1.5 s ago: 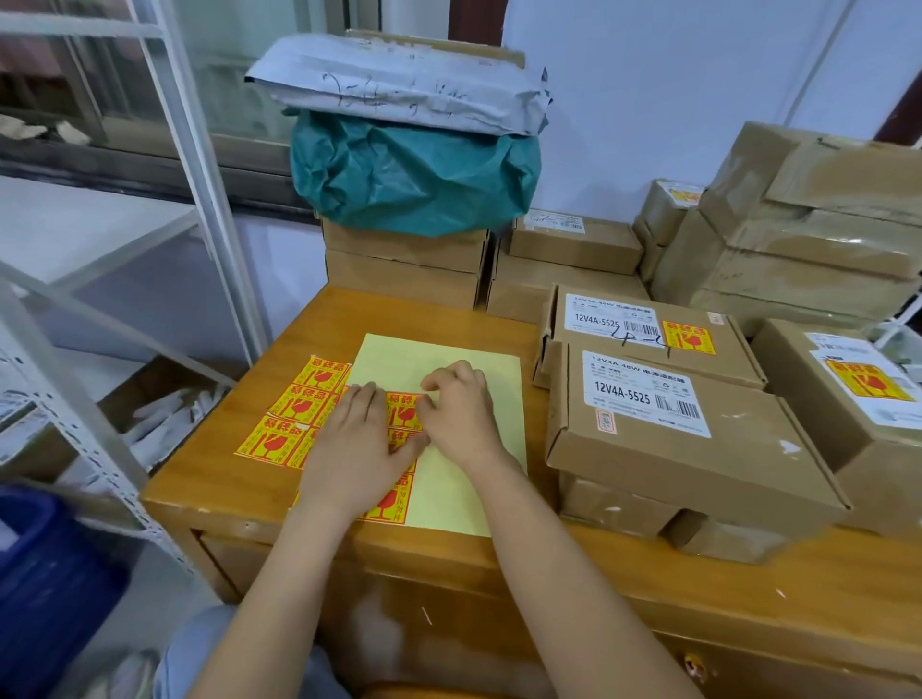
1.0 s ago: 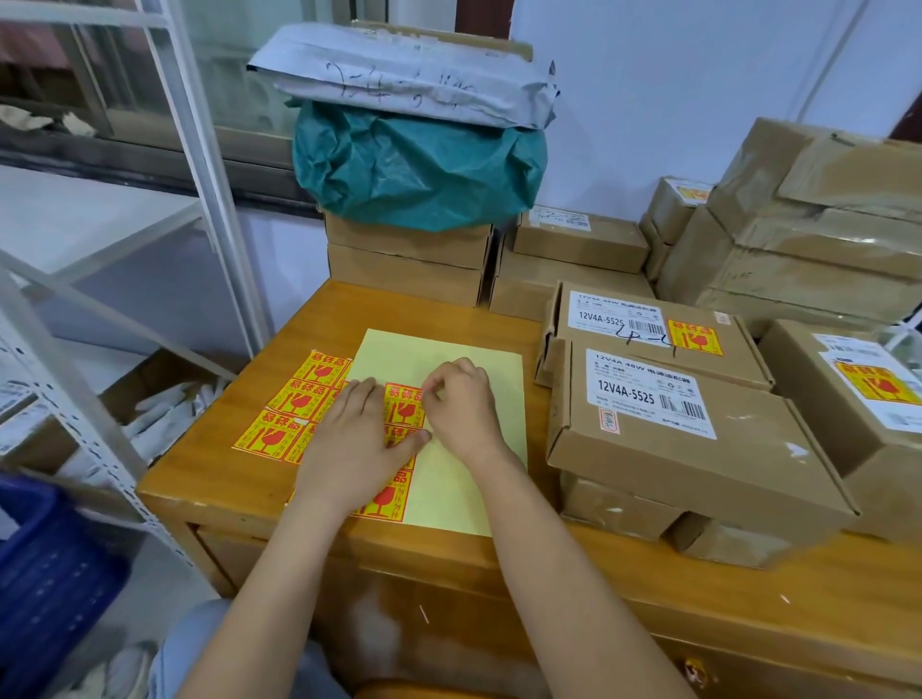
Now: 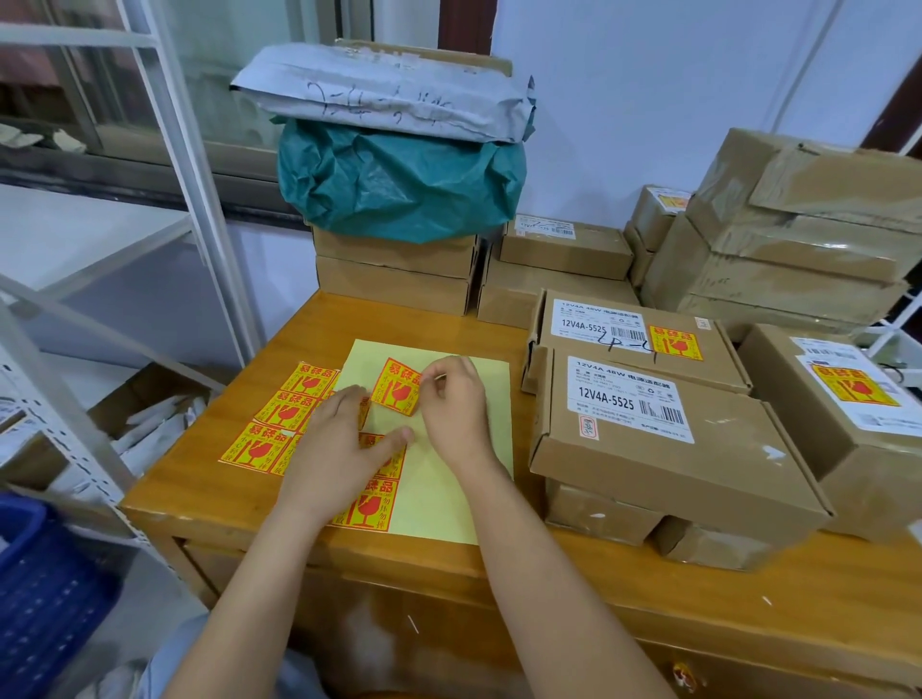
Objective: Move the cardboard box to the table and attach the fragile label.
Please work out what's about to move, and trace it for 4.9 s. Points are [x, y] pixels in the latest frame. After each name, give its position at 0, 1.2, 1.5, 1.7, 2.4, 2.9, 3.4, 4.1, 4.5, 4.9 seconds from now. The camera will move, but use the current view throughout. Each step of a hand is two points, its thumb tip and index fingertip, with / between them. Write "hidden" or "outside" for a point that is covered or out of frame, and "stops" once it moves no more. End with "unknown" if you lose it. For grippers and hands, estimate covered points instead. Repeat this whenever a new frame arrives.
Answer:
yellow and red fragile sticker: [398, 388] [512, 333] [635, 358] [695, 364] [761, 416] [740, 422] [731, 428] [713, 430] stops
left hand: [409, 421]/[365, 377] [442, 318]/[488, 332] [564, 336]/[604, 352] [630, 337]/[666, 354] [719, 394]/[709, 424] [706, 397]/[697, 416] [696, 392]/[686, 400] [711, 386]/[665, 356] [679, 370]/[664, 352] [717, 425]/[662, 366]
right hand: [426, 374]/[416, 379] [561, 323]/[553, 326] [655, 346]/[656, 361] [697, 359]/[696, 365] [766, 413]/[779, 436] [748, 415]/[757, 431] [745, 421]/[775, 406] [726, 394]/[743, 376] [759, 395]/[742, 389] [708, 410]/[715, 389]

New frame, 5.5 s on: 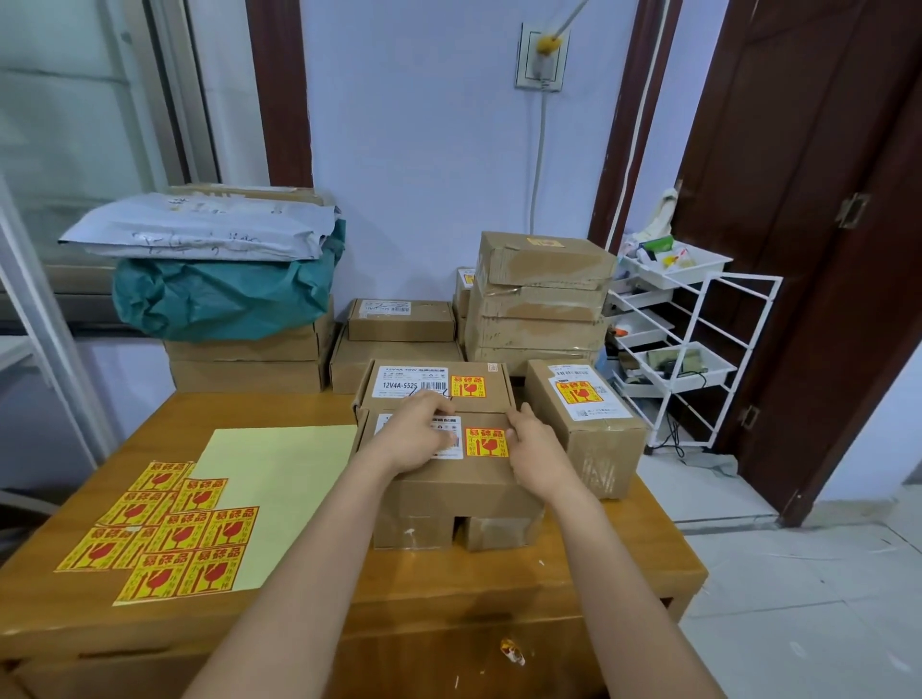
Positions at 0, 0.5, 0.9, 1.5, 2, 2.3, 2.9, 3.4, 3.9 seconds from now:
small cardboard box with white label marked 2-2: [402, 320] [402, 320] [402, 320] [402, 320] [401, 316] [400, 316] [390, 305] [393, 263] [451, 297]
left hand: [455, 430]/[456, 405] [412, 370]/[418, 369] [388, 320]/[381, 317] [377, 317]/[366, 307] [381, 319]/[366, 304] [372, 320]/[365, 311] [361, 305]/[348, 307] [358, 295]/[356, 310] [380, 309]/[381, 334]
right hand: [509, 428]/[501, 407] [488, 385]/[478, 376] [437, 332]/[433, 330] [425, 316]/[425, 318] [424, 326]/[436, 319] [423, 327]/[433, 321] [418, 300]/[424, 295] [427, 239]/[433, 212] [507, 280]/[531, 246]

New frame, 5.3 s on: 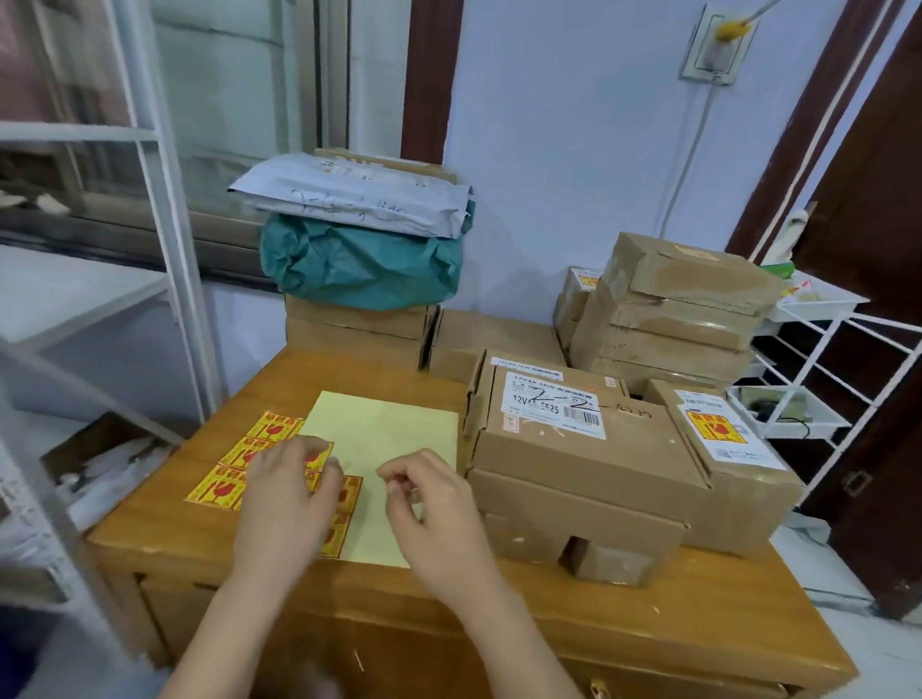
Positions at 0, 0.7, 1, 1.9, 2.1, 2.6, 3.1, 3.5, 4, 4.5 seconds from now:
left hand: [328, 460]/[322, 447] [351, 504]/[332, 452] [351, 506]/[339, 453] [352, 506]/[338, 459] [353, 507]/[337, 458] [352, 505]/[336, 461] [352, 504]/[335, 465] [350, 491]/[327, 446] [347, 494]/[328, 447] [350, 495]/[335, 453]
right hand: [389, 479]/[371, 476] [367, 474]/[354, 459] [364, 473]/[356, 458] [366, 477]/[350, 468] [366, 478]/[349, 469] [366, 475]/[354, 469] [356, 482]/[353, 454] [345, 485]/[353, 449] [341, 485]/[348, 456] [341, 485]/[348, 456]

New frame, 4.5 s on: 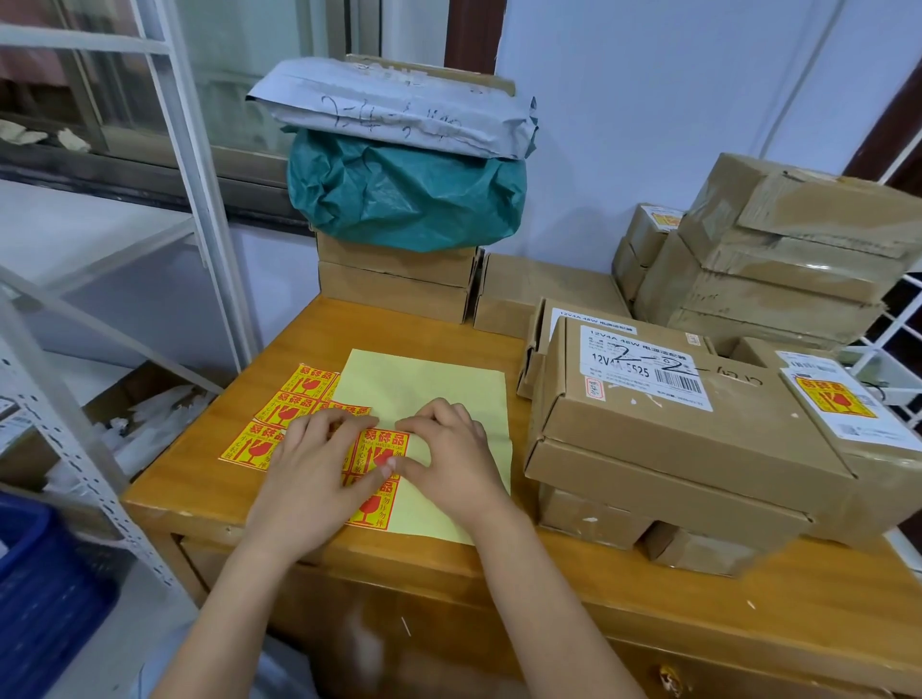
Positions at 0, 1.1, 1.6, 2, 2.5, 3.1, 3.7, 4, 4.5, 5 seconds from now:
yellow and red fragile sticker: [379, 450] [379, 450] [380, 454] [373, 459] [383, 447] [395, 429] [800, 376] [916, 390] [782, 384] [758, 396]
left hand: [397, 463]/[377, 412] [363, 442]/[366, 429] [360, 454]/[368, 436] [382, 455]/[364, 419] [383, 469]/[360, 442] [370, 431]/[355, 406] [723, 371]/[726, 400] [803, 367]/[810, 408] [747, 355]/[730, 388] [730, 384]/[711, 396]
right hand: [384, 449]/[390, 416] [382, 446]/[385, 422] [385, 446]/[385, 427] [387, 446]/[388, 445] [399, 433]/[401, 433] [410, 419]/[407, 409] [840, 384]/[823, 358] [908, 386]/outside [775, 374]/[787, 395] [759, 389]/[788, 411]

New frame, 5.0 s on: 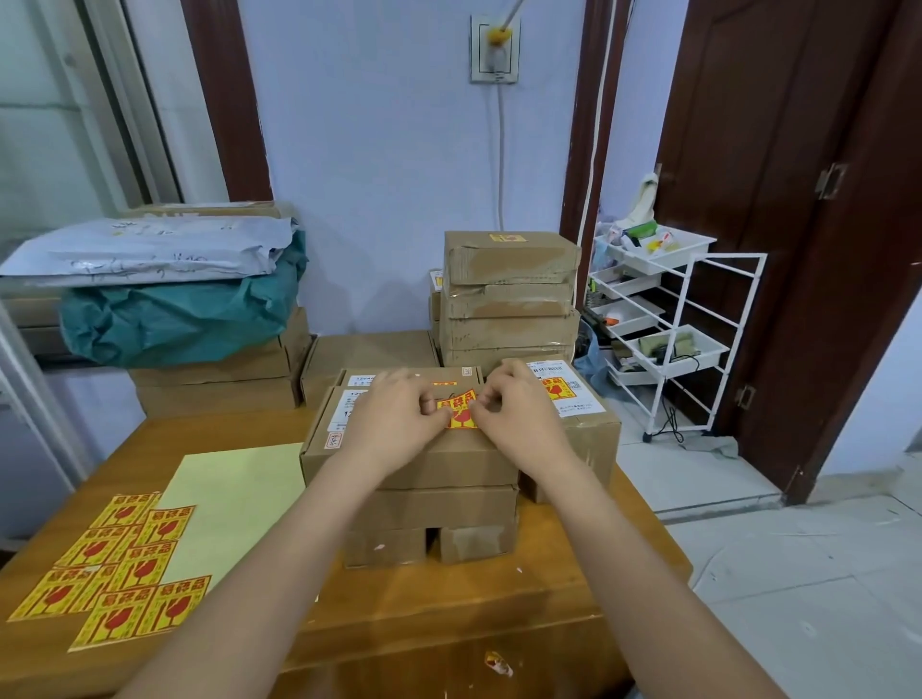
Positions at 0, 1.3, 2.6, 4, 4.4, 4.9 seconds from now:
yellow and red fragile sticker: [458, 411] [456, 415] [459, 415] [452, 419] [454, 395] [454, 349]
small cardboard box with white label marked 2-2: [425, 442] [425, 442] [425, 442] [411, 434] [416, 416] [430, 375]
left hand: [448, 406]/[427, 420] [427, 383]/[416, 383] [419, 394]/[420, 379] [335, 424]/[314, 408] [335, 410]/[315, 390] [394, 369]/[368, 355]
right hand: [471, 404]/[483, 415] [474, 388]/[486, 388] [483, 398]/[481, 388] [487, 422]/[488, 401] [489, 400]/[493, 373] [488, 363]/[485, 354]

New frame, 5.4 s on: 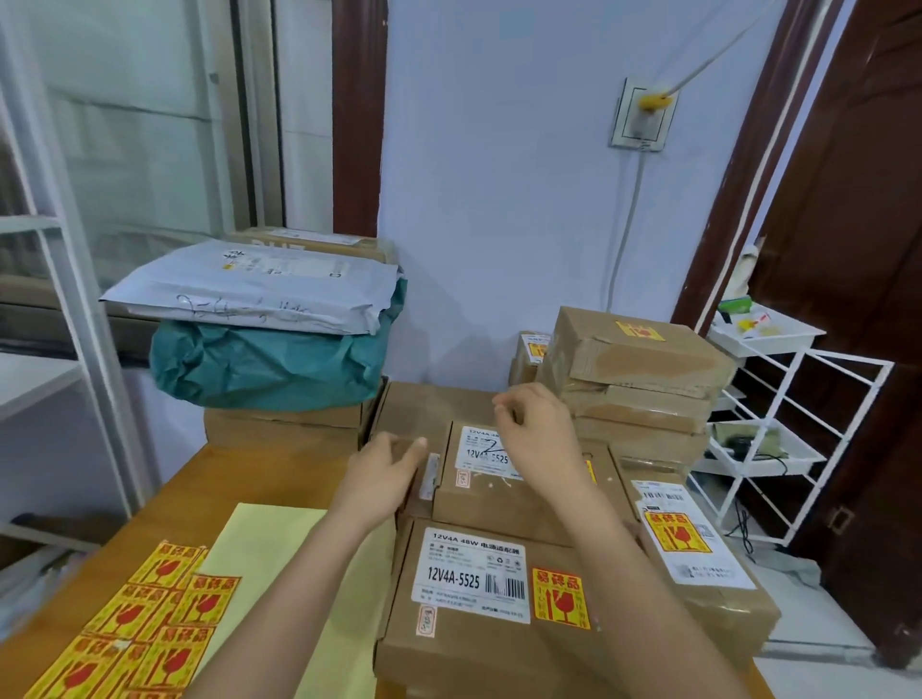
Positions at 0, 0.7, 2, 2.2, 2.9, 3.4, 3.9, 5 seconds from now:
large flat cardboard box with handwritten characters: [432, 414] [440, 408] [446, 391] [448, 386] [459, 356] [465, 333] [485, 315] [576, 424]
left hand: [422, 434]/[398, 433] [404, 410]/[385, 408] [409, 405]/[389, 391] [408, 397]/[389, 386] [399, 387]/[387, 390] [410, 384]/[389, 391] [414, 359]/[409, 364] [441, 385]/[444, 392]
right hand: [499, 406]/[488, 407] [473, 409]/[475, 419] [480, 380]/[481, 388] [485, 367]/[488, 370] [501, 299]/[499, 312] [515, 281]/[518, 262] [531, 254]/[524, 226] [746, 417]/[727, 383]

